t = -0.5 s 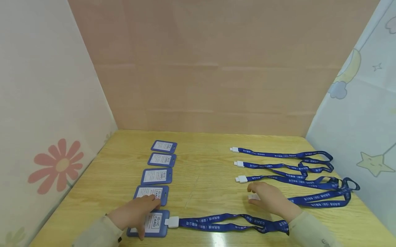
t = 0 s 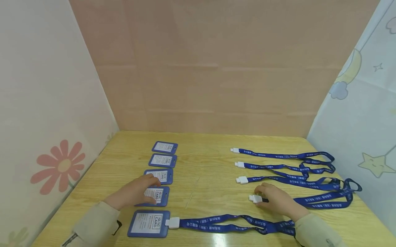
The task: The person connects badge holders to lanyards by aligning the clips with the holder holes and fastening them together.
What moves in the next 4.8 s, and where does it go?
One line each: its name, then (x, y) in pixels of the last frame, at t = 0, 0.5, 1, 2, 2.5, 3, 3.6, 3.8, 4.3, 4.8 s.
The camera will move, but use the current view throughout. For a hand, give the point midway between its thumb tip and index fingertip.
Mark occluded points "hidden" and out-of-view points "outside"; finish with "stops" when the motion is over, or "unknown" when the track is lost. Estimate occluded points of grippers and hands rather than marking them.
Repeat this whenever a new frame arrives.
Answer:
blue lanyard with white clip: (311, 202) (311, 202) (310, 203) (311, 201) (311, 201) (309, 200) (303, 199) (301, 199) (297, 199) (293, 198)
right hand: (260, 204) (259, 204) (259, 202) (259, 194) (259, 194) (255, 192) (248, 191) (245, 191) (242, 191) (237, 190)

